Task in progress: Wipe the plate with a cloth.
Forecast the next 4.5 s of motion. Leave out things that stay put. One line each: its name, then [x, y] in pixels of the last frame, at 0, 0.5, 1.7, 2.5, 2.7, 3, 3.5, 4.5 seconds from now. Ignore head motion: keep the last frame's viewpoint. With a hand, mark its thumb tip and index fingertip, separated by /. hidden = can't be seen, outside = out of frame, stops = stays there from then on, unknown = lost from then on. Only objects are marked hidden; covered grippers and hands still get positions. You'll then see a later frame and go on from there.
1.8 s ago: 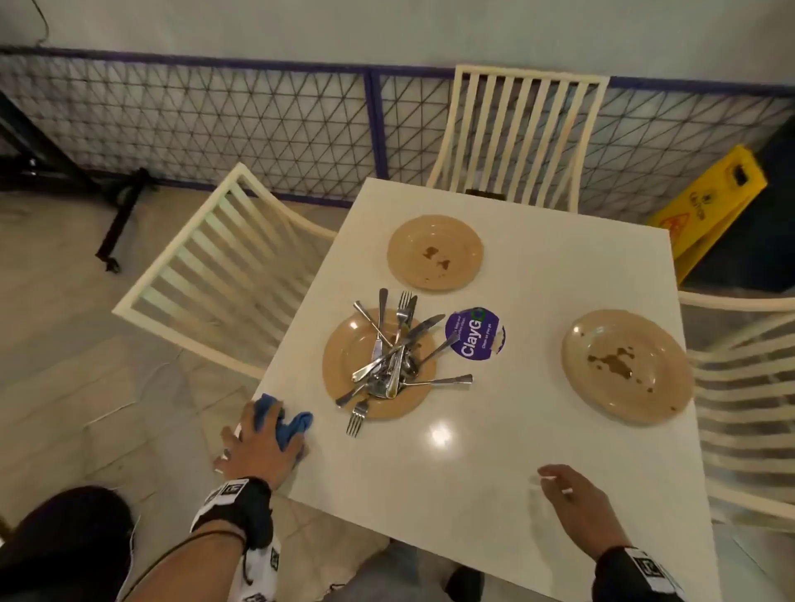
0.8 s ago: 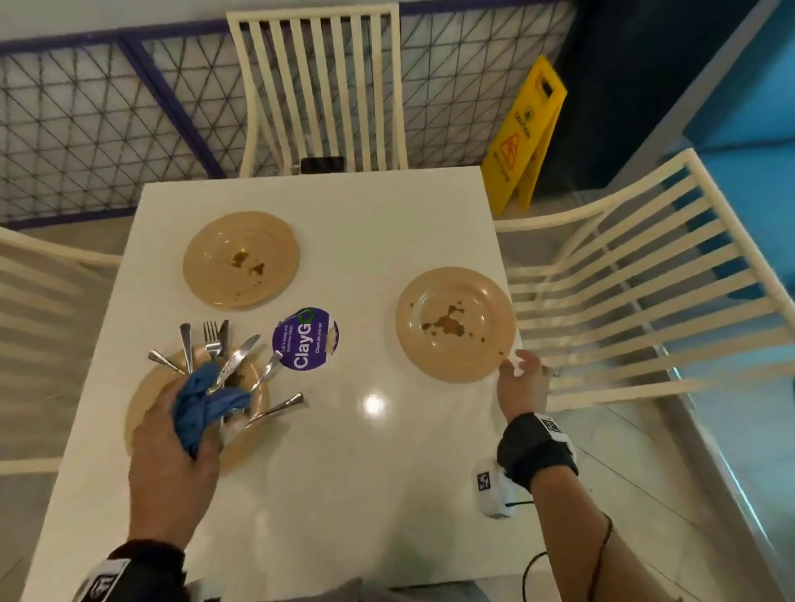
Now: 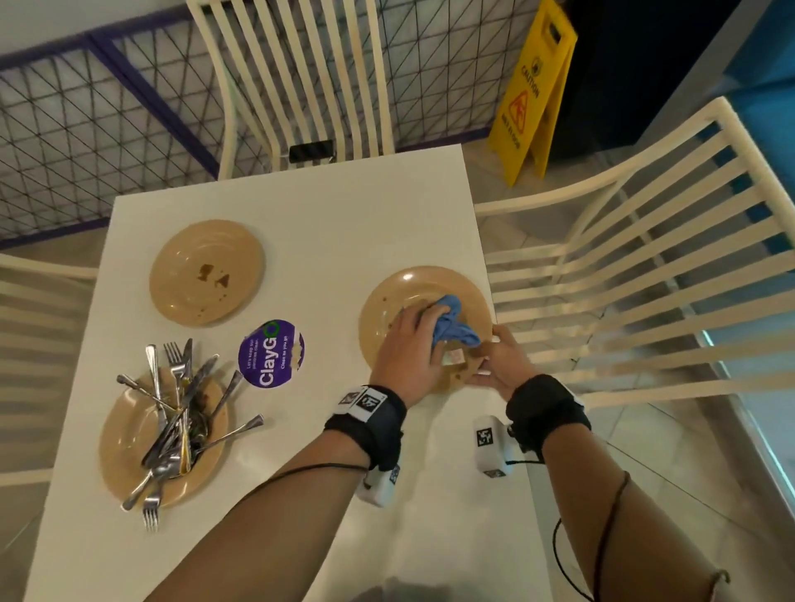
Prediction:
blue cloth: [452, 323] [421, 367] [362, 416] [353, 344] [387, 409] [357, 342] [331, 328] [252, 350]
tan plate: [424, 326] [429, 351] [356, 410] [323, 398] [357, 395] [316, 405] [306, 402] hidden
left hand: [440, 345]/[442, 306] [418, 407]/[422, 372] [345, 450]/[364, 398] [358, 381]/[350, 319] [368, 441]/[386, 392] [367, 375]/[368, 314] [345, 364]/[335, 299] [243, 355]/[247, 305]
right hand: [472, 346]/[476, 329] [480, 376]/[475, 344] [438, 414]/[421, 374] [394, 397]/[378, 363] [447, 382]/[428, 353] [395, 395]/[375, 361] [386, 386]/[367, 352] unknown

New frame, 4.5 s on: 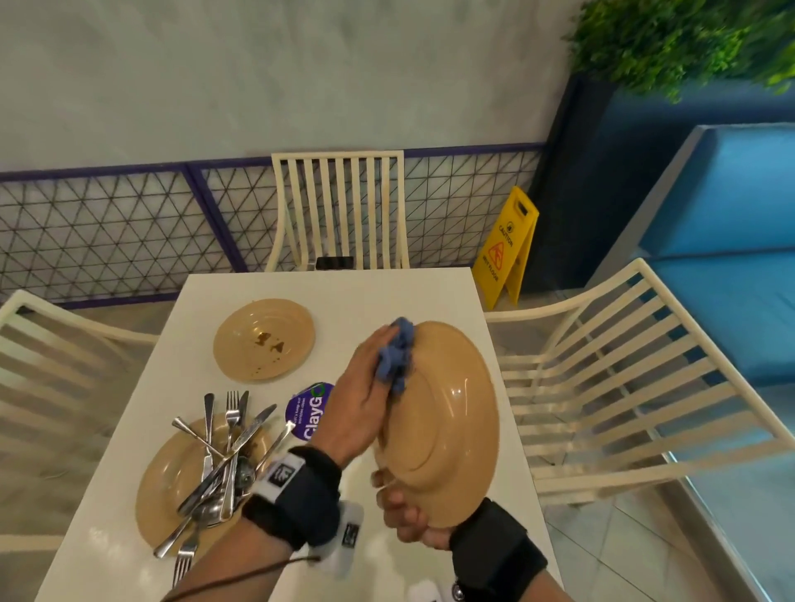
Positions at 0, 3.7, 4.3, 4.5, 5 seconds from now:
blue cloth: [395, 355] [420, 449] [346, 478] [334, 478] [270, 435]
left hand: [388, 358]/[398, 325] [409, 411]/[425, 401] [336, 456]/[344, 439] [327, 461]/[335, 438] [269, 435]/[275, 410]

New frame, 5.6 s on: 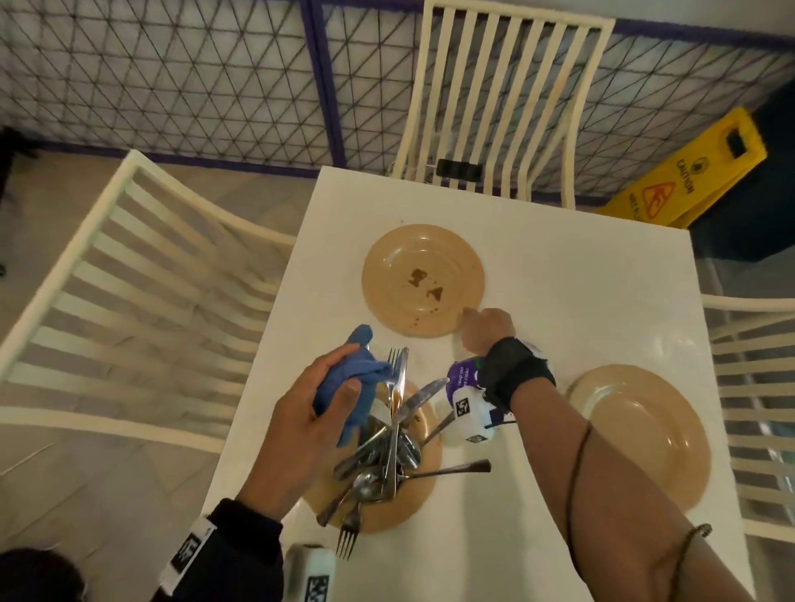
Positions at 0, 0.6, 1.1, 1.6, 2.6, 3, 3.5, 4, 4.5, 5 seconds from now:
blue cloth: [352, 379] [346, 350] [497, 397] [671, 457] outside [712, 436] [740, 449] [712, 448] [675, 454] [772, 501]
tan plate: [422, 279] [435, 288] [522, 359] [619, 442] [735, 501] [757, 567] outside outside [760, 539] hidden
left hand: [354, 382]/[359, 346] [352, 362]/[341, 318] [492, 435]/[504, 393] [688, 497]/[701, 432] [777, 516]/outside [691, 461]/[735, 400] [718, 478]/[768, 415] [696, 477]/[736, 413] [667, 474]/[684, 422] [762, 523]/[776, 452]
right hand: [464, 309]/[467, 320] [469, 336]/[476, 317] [561, 416]/[573, 373] [682, 509]/[672, 454] outside outside outside outside outside unknown

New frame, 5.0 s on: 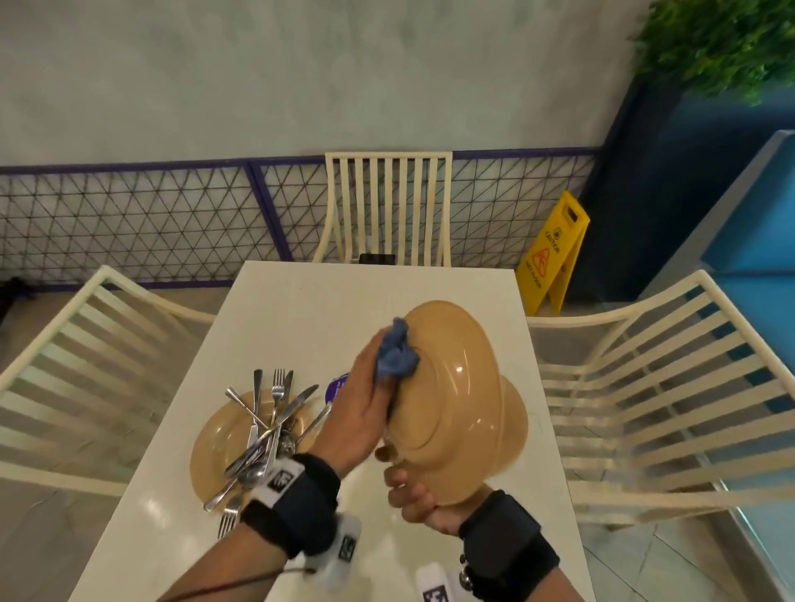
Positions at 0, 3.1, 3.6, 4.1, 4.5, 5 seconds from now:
blue cloth: [396, 354] [470, 358] [413, 358] [365, 358] [283, 355] [242, 375]
tan plate: hidden hidden hidden [422, 354] [390, 336] [382, 328]
left hand: [391, 366]/[393, 327] [481, 372]/[499, 323] unknown

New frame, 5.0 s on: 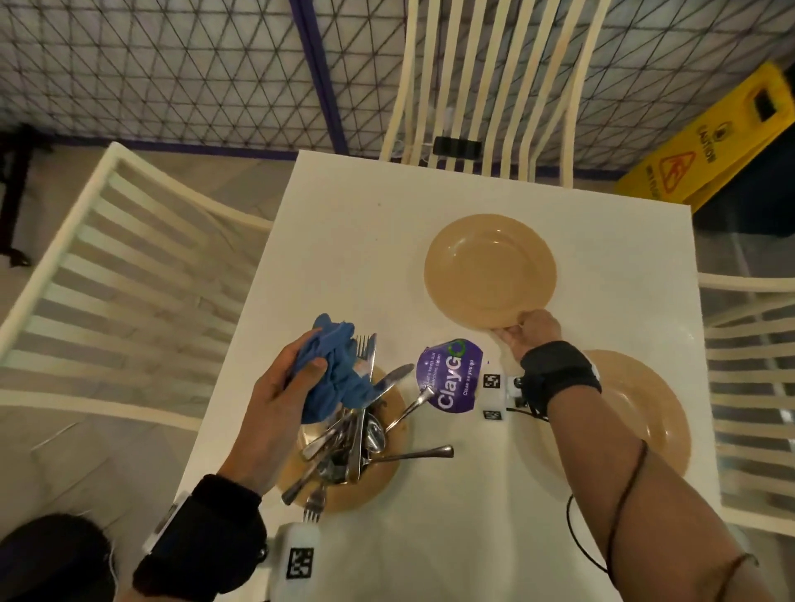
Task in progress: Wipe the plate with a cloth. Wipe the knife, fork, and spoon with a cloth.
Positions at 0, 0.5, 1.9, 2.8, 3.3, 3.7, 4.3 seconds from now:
blue cloth: [336, 396] [280, 403] [342, 487] [461, 576] outside outside outside
tan plate: [502, 290] [487, 272] stops
silver table knife: [359, 407] [359, 407] [372, 410] [466, 588] outside outside outside

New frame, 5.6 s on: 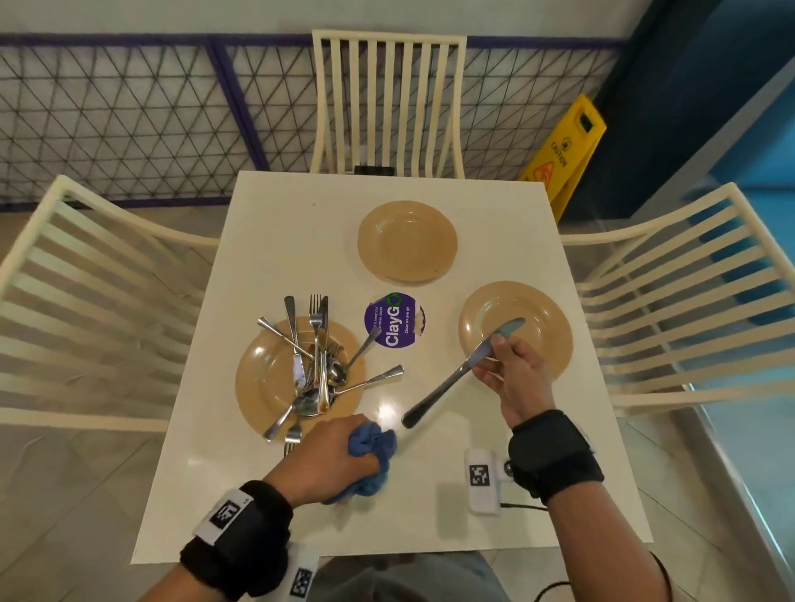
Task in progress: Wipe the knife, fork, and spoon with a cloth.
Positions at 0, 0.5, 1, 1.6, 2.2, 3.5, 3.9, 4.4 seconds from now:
blue cloth: [369, 457] [325, 439] [327, 441] [263, 443] [252, 441] [421, 326] [455, 343] [468, 390]
silver table knife: [462, 371] [433, 408] [430, 414] [428, 433] stops
silver spoon: [352, 387] [352, 387] [352, 387] [338, 391] [359, 400] [449, 340] [477, 343] [498, 360]
left hand: [375, 459]/[372, 455] [331, 434]/[337, 416] [332, 435]/[328, 412] [269, 436]/[269, 419] [259, 436]/[260, 421] [414, 303]/[426, 301] [458, 321]/[465, 329] [483, 366]/[482, 387]
right hand: [495, 339]/[485, 345] [433, 375]/[430, 378] [420, 381]/[432, 387] [379, 381]/[382, 381] [399, 412]/[402, 416] [458, 384]/[440, 398] [504, 351]/[487, 344] [485, 310]/[470, 326]

